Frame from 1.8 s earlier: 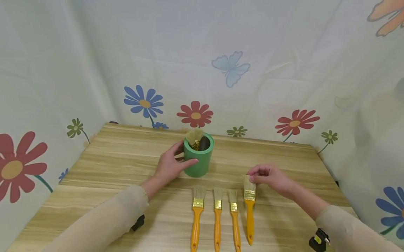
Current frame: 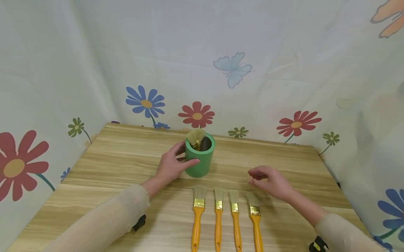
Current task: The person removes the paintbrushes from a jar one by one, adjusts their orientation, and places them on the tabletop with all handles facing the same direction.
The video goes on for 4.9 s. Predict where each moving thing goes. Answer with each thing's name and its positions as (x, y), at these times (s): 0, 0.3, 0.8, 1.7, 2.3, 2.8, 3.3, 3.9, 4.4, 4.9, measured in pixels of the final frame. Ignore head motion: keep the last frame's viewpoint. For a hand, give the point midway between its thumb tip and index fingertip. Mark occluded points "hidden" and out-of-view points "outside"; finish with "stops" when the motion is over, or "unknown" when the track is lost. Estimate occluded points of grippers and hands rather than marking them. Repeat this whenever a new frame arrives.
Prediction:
narrow paintbrush with orange handle: (195, 143) (195, 143) (195, 143) (195, 143) (195, 143) (195, 143) (196, 143) (197, 142) (205, 140) (214, 134)
right hand: (244, 176) (240, 164) (225, 147) (202, 137) (192, 136) (188, 136) (185, 137) (191, 137) (201, 128) (218, 112)

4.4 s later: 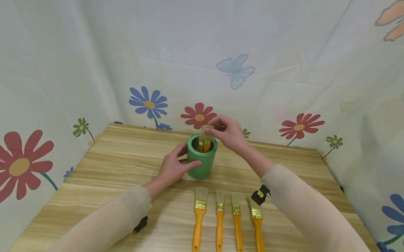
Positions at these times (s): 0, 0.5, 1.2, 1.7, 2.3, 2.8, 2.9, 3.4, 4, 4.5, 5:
narrow paintbrush with orange handle: (207, 142) (216, 136) (238, 138) (252, 158) (263, 183) (270, 200) (270, 203) (273, 215) (273, 221) (273, 223) (272, 224)
right hand: (203, 129) (220, 114) (247, 114) (255, 134) (262, 157) (264, 172) (264, 175) (264, 185) (264, 192) (265, 194) (268, 188)

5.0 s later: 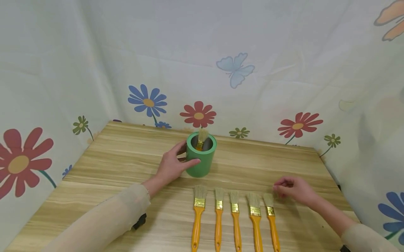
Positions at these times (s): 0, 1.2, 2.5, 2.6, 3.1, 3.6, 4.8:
right hand: (268, 186) (245, 150) (211, 134) (210, 133) (203, 133) (199, 133) (195, 134)

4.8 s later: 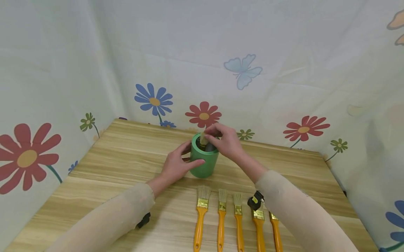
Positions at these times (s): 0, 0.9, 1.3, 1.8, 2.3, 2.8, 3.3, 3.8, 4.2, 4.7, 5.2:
narrow paintbrush with orange handle: (203, 145) (210, 142) (214, 139) (220, 133) (238, 134) (255, 155) (271, 181) (283, 201) (290, 213) (292, 223) (293, 225)
right hand: (201, 135) (217, 122) (223, 119) (233, 113) (251, 114) (263, 134) (273, 155) (279, 171) (282, 182) (282, 190) (281, 194)

